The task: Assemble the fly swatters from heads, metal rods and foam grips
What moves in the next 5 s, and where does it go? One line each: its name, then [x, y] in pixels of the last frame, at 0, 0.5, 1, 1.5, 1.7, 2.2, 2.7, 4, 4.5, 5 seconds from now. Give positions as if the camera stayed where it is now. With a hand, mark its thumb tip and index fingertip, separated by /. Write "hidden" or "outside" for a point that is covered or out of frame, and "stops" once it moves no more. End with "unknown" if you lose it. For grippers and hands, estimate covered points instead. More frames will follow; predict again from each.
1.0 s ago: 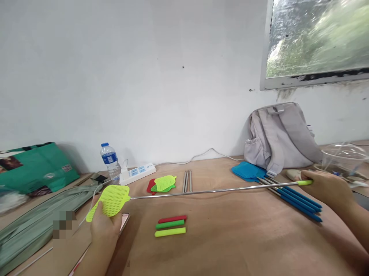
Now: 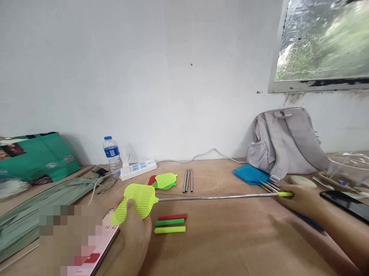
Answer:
yellow telescopic fly swatter: [205, 198] [200, 202] [197, 216] [205, 215] [224, 190] [266, 188] [266, 195] stops
telescopic metal rod: [192, 180] [192, 180] [192, 180] [192, 180] [192, 180] [192, 180] [192, 180] [211, 176] [220, 196] [220, 209]
yellow foam grip: [170, 229] [170, 229] [170, 229] [170, 229] [170, 229] [170, 229] [170, 229] [172, 231] [187, 223] [186, 224]
left hand: [134, 199]/[126, 195] [142, 204]/[132, 198] [159, 213]/[149, 205] [176, 236]/[164, 201] [173, 225]/[171, 202] [164, 204]/[160, 191] [165, 211]/[171, 206] [180, 241]/[179, 234] [190, 229]/[191, 231] [191, 228]/[193, 226]
right hand: [276, 194]/[283, 199] [259, 199]/[269, 199] [236, 231]/[238, 218] [246, 226]/[236, 219] [261, 207]/[252, 200] [283, 199]/[286, 195] [246, 220]/[245, 218] [211, 176]/[214, 175] [211, 205]/[214, 201] [219, 202]/[212, 215]

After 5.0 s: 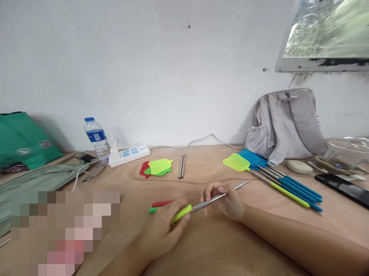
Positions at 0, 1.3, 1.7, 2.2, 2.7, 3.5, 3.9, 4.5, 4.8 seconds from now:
yellow swatter head: [160, 165] [160, 165] [160, 165] [160, 165] [160, 165] [160, 164] [160, 165] [157, 164] [177, 187]
telescopic metal rod: [220, 196] [216, 195] [201, 192] [206, 208] [203, 207] [224, 181] [241, 181] [244, 188] [244, 193]
yellow foam grip: [182, 214] [189, 213] [179, 207] [194, 219] [188, 214] [243, 171] [266, 175] [275, 196] [282, 195]
left hand: [187, 216]/[189, 213] [194, 214]/[199, 215] [183, 207]/[190, 201] [194, 220]/[201, 217] [191, 221]/[195, 209] [149, 179]/[156, 165] [152, 177]/[159, 170] [146, 173]/[148, 168] [167, 182]/[166, 175]
right hand: [218, 188]/[210, 201] [198, 198]/[200, 209] [210, 193]/[207, 185] [209, 207]/[210, 211] [204, 208]/[203, 213] [216, 173]/[215, 186] [228, 179]/[234, 180] [234, 190]/[235, 187] [250, 189]/[239, 188]

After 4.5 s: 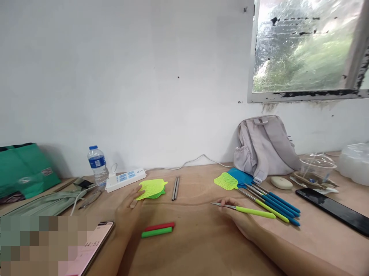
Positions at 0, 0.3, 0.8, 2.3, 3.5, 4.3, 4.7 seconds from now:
yellow swatter head: [152, 187] [168, 207] [185, 227] [186, 233] [179, 222] [159, 227] [141, 211]
telescopic metal rod: [226, 206] [224, 210] [224, 213] [223, 220] [216, 222] [211, 233] [205, 215]
yellow foam grip: [255, 212] [258, 210] [255, 210] [252, 211] [249, 221] [246, 230] [251, 212]
left hand: [142, 197]/[144, 191] [159, 203]/[160, 198] [178, 213]/[178, 206] [190, 223]/[179, 214] [180, 217]/[168, 202] [186, 236]/[199, 234] [170, 219]/[175, 220]
right hand: [221, 209]/[222, 206] [233, 207]/[224, 206] [233, 212]/[231, 210] [227, 212]/[230, 219] [221, 217]/[227, 233] [214, 226]/[221, 242] [225, 210]/[233, 224]

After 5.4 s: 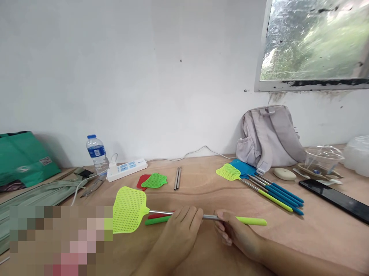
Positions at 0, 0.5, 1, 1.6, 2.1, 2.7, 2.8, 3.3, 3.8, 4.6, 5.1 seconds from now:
yellow swatter head: [129, 209] [115, 209] [101, 203] [90, 205] [85, 207] [84, 206] [84, 207] [83, 208] [70, 209] [114, 140] [110, 189]
telescopic metal rod: [205, 217] [201, 214] [189, 204] [192, 193] [193, 191] [197, 190] [196, 190] [198, 191] [187, 186] [205, 156] [208, 180]
yellow foam grip: [251, 221] [252, 217] [253, 203] [268, 184] [280, 177] [288, 175] [288, 175] [286, 178] [269, 168] [277, 170] [288, 173]
left hand: [195, 223]/[203, 213] [184, 215]/[194, 212] [166, 206]/[175, 205] [154, 199]/[162, 200] [149, 198]/[155, 200] [147, 199]/[153, 199] [148, 199]/[153, 200] [147, 201]/[151, 199] [148, 196]/[150, 192] [135, 186]/[130, 177] [97, 187]/[100, 179]
right hand: [217, 212]/[222, 230] [221, 211]/[226, 226] [228, 199]/[235, 212] [243, 184]/[252, 194] [256, 177]/[266, 186] [264, 174]/[275, 185] [265, 174]/[275, 185] [263, 178]/[271, 188] [269, 165]/[269, 166] [283, 171]/[281, 169] [293, 170]/[295, 173]

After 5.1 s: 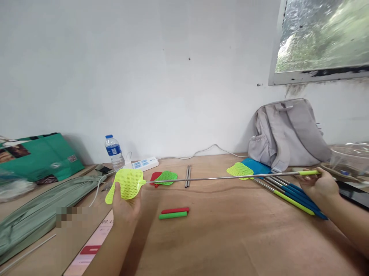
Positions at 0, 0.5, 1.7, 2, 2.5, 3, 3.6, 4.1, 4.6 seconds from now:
yellow swatter head: [127, 184] [130, 186] [138, 189] [150, 191] [154, 192] [172, 197] [170, 195] [181, 198] [231, 153]
telescopic metal rod: [219, 178] [223, 183] [221, 186] [215, 189] [213, 193] [216, 200] [209, 196] [218, 211] [252, 167]
yellow foam grip: [310, 172] [324, 181] [309, 185] [277, 188] [265, 194] [244, 201] [237, 199] [241, 218] hidden
left hand: [117, 182]/[119, 174] [123, 186]/[123, 177] [131, 191]/[130, 181] [146, 192]/[149, 183] [148, 193]/[149, 183] [167, 198]/[164, 188] [170, 191]/[173, 184] [193, 205]/[193, 201] [185, 198]/[180, 191]
right hand: [315, 170]/[318, 173] [333, 174]/[331, 180] [321, 175]/[314, 181] [285, 181]/[284, 186] [271, 186]/[272, 192] [247, 196]/[249, 201] [243, 194]/[241, 199] [235, 224]/[240, 227] [270, 183]/[256, 179]

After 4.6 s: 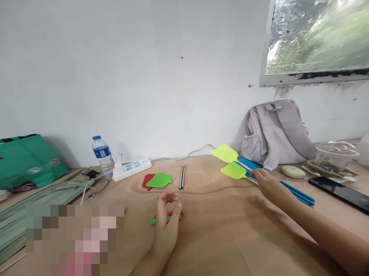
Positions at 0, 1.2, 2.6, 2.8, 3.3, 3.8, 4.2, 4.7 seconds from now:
yellow swatter head: [225, 153] [233, 167] stops
telescopic metal rod: [244, 166] [254, 180] stops
green swatter head: [160, 180] [160, 180] [160, 184] [159, 185] [159, 179] [149, 189] stops
telescopic metal rod: [183, 177] [183, 177] [188, 176] [190, 174] [197, 180] [191, 185] [187, 189] [191, 189]
left hand: [179, 201]/[174, 195] [153, 195]/[157, 195] [164, 193]/[163, 186] [164, 193]/[164, 187] [154, 187]/[160, 180] [160, 191]/[165, 184] [167, 194]/[168, 191] [170, 194]/[171, 190]
right hand: [262, 182]/[249, 178] [223, 217]/[220, 219] [196, 182]/[193, 180] [200, 180]/[195, 177] [197, 183]/[192, 182] [188, 189]/[184, 188] [182, 193]/[178, 190] [182, 193]/[179, 192]

